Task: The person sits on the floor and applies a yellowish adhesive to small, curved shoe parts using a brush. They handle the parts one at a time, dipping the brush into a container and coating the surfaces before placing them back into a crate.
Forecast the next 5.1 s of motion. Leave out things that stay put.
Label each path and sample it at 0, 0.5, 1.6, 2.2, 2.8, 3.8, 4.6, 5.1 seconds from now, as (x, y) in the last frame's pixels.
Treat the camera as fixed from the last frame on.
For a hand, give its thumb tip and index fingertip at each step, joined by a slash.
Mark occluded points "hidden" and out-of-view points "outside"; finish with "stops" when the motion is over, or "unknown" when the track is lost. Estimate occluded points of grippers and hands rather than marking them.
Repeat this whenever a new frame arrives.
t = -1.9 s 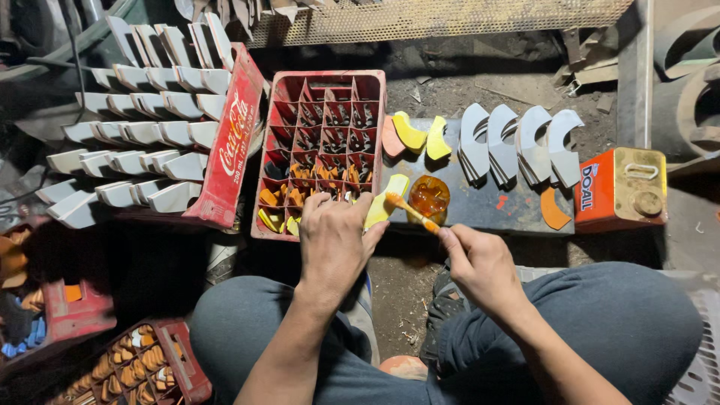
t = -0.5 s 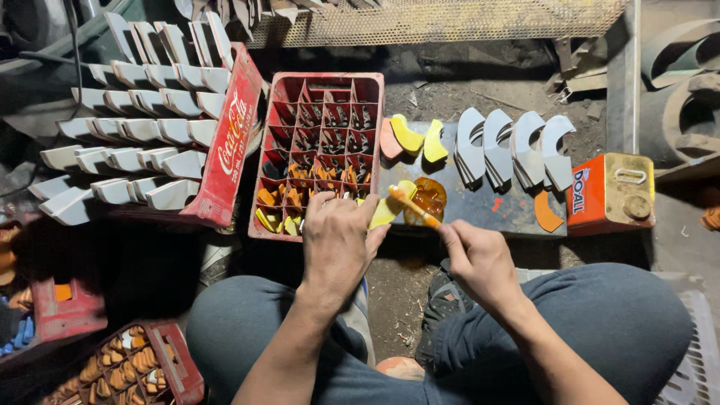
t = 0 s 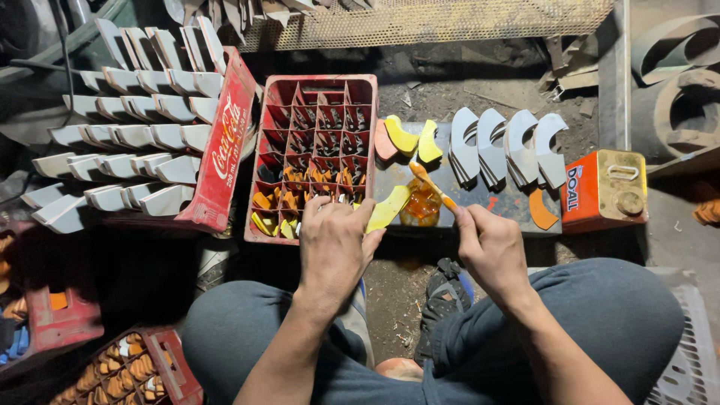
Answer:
glue-coated toothbrush: (441, 195) (421, 213) (458, 192) (461, 189) (447, 212) (464, 197) (447, 211) (452, 194)
stack of yellow curved shoe parts: (386, 210) (382, 206) (405, 202) (405, 203) (406, 208) (411, 210) (407, 207) (400, 199)
left hand: (382, 232)/(371, 206) (381, 228)/(371, 198) (377, 207)/(420, 214) (380, 211)/(423, 224) (378, 211)/(422, 228) (388, 215)/(427, 231) (378, 211)/(420, 233) (395, 217)/(417, 197)
right hand: (457, 214)/(462, 229) (448, 224)/(455, 238) (480, 211)/(477, 225) (491, 210)/(484, 219) (484, 221)/(482, 234) (488, 212)/(486, 230) (482, 220)/(480, 235) (439, 238)/(443, 205)

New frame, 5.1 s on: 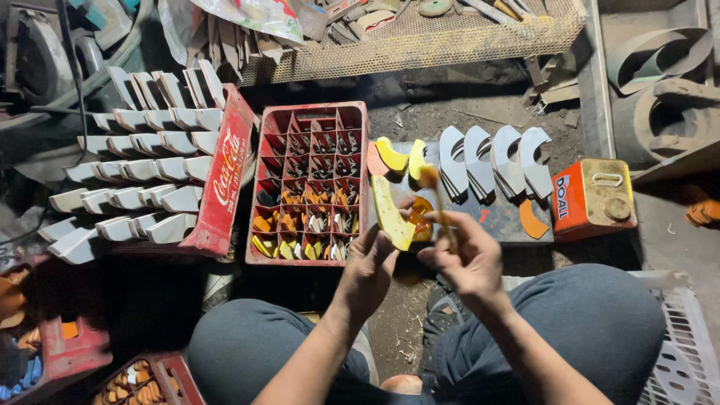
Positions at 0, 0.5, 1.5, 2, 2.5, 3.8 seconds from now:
glue-coated toothbrush: (440, 208) (429, 220) (440, 188) (441, 185) (439, 186) (435, 191)
stack of yellow curved shoe parts: (389, 215) (401, 217) (321, 188) (281, 164) stops
left hand: (385, 232)/(407, 212) (402, 239)/(415, 212) (315, 184)/(310, 169) (288, 156)/(278, 146) (279, 140)/(269, 134) (281, 166)/(274, 154)
right hand: (430, 250)/(432, 218) (413, 255)/(415, 223) (431, 227)/(417, 201) (436, 226)/(420, 204) (437, 227)/(421, 208) (441, 227)/(423, 215)

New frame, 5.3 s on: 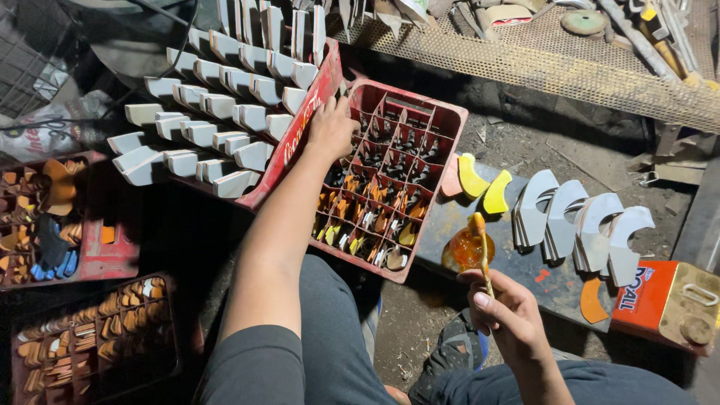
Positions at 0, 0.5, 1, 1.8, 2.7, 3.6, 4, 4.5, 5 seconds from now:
glue-coated toothbrush: (484, 254) (480, 255) (476, 256) (473, 257) (487, 253) outside outside outside (663, 295)
stack of yellow curved shoe parts: (495, 192) (495, 192) (495, 192) (495, 192) (495, 192) (495, 192) (495, 192) (492, 201) (525, 214)
left hand: (346, 139)/(359, 131) (353, 143)/(354, 130) (342, 136)/(346, 112) (337, 137)/(348, 94) (337, 133)/(338, 96) (457, 280)/(461, 260) (496, 184)/(472, 162) (496, 188)/(477, 171) (521, 201)/(503, 189)
right hand: (479, 298)/(462, 276) (477, 298)/(461, 278) (472, 297)/(458, 280) (471, 299)/(457, 281) (481, 294)/(468, 277) outside outside/(692, 355) (719, 378)/(663, 353) (609, 314)/(584, 305)

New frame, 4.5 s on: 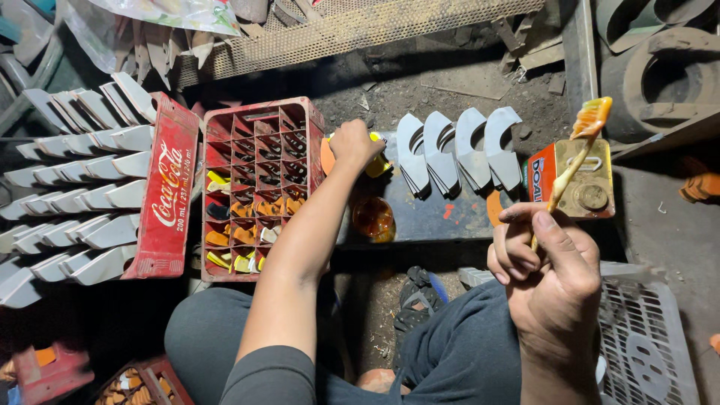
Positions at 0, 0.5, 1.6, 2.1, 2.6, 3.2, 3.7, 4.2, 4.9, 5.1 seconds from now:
glue-coated toothbrush: (568, 171) (500, 166) (387, 215) (378, 232) (384, 222) outside (613, 279) (692, 253) (417, 210) (378, 233)
stack of yellow curved shoe parts: (377, 155) (383, 155) (329, 265) (339, 270) (339, 298) (713, 291) (558, 267) (565, 252) (325, 251) (305, 261)
left hand: (386, 142)/(364, 134) (391, 143)/(377, 140) (318, 246)/(331, 228) (349, 257)/(351, 228) (356, 276)/(319, 215) (314, 260)/(307, 219) (331, 256)/(324, 217) (377, 256)/(384, 235) (359, 257)/(370, 270) (345, 275)/(357, 271)
right hand: (551, 214)/(510, 216) (469, 205)/(453, 207) (388, 251)/(378, 251) (377, 267)/(372, 262) (377, 261)/(376, 261) outside (582, 278)/(589, 289) (605, 264)/(609, 274) (389, 263)/(397, 237) (363, 273)/(367, 252)

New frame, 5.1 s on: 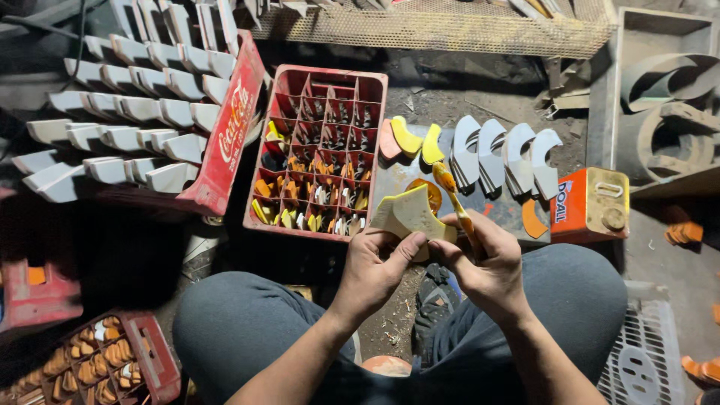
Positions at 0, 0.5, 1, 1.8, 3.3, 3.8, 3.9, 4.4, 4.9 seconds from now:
glue-coated toothbrush: (458, 208) (439, 215) (461, 211) (475, 201) (436, 213) (432, 208) (428, 209) (434, 207) (438, 202)
stack of yellow curved shoe parts: (408, 214) (407, 212) (402, 220) (434, 229) (372, 187) (382, 190) stops
left hand: (420, 241)/(425, 241) (424, 238)/(408, 203) (414, 223)/(399, 210) (423, 250)/(418, 215) (365, 203)/(365, 197) (376, 209)/(377, 201) stops
right hand: (435, 243)/(441, 225) (441, 246)/(427, 248) (441, 245)/(431, 237) (453, 232)/(450, 211) (447, 225)/(446, 220) (437, 226)/(440, 209) (431, 232)/(433, 212) (437, 218)/(439, 211) (438, 217)/(442, 208)

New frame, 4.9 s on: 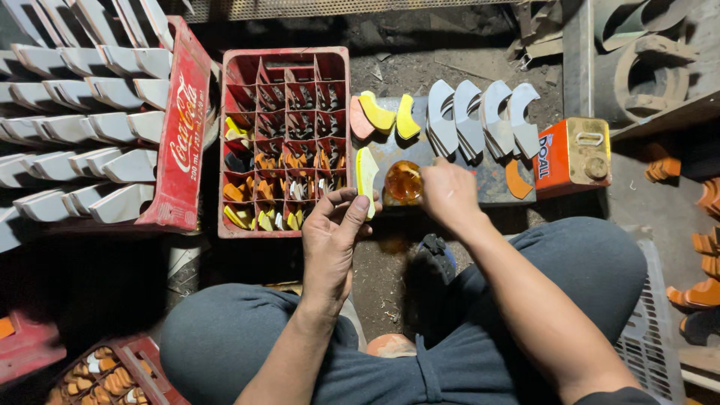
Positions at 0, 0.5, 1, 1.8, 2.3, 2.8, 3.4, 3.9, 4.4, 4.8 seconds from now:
glue-coated toothbrush: (423, 177) (428, 180) (429, 177) (497, 135) (486, 155) (445, 177) (421, 196) (447, 174) (434, 191) (427, 197)
stack of yellow curved shoe parts: (366, 180) (366, 176) (360, 171) (362, 168) (364, 159) (375, 167) (381, 167) (379, 170) (380, 168) (386, 171)
left hand: (363, 200)/(360, 191) (361, 195)/(361, 188) (358, 196)/(356, 186) (361, 199)/(328, 170) (355, 186)/(340, 148) (361, 194)/(352, 146) (367, 198)/(355, 143) (365, 200)/(351, 146) (365, 200)/(349, 146) (368, 203)/(356, 147)
right hand: (425, 193)/(428, 182) (438, 200)/(431, 178) (441, 201)/(433, 180) (523, 168)/(515, 144) (503, 181)/(501, 159) (472, 200)/(462, 180) (456, 214)/(440, 194) (472, 199)/(459, 177) (468, 208)/(455, 186) (465, 208)/(448, 190)

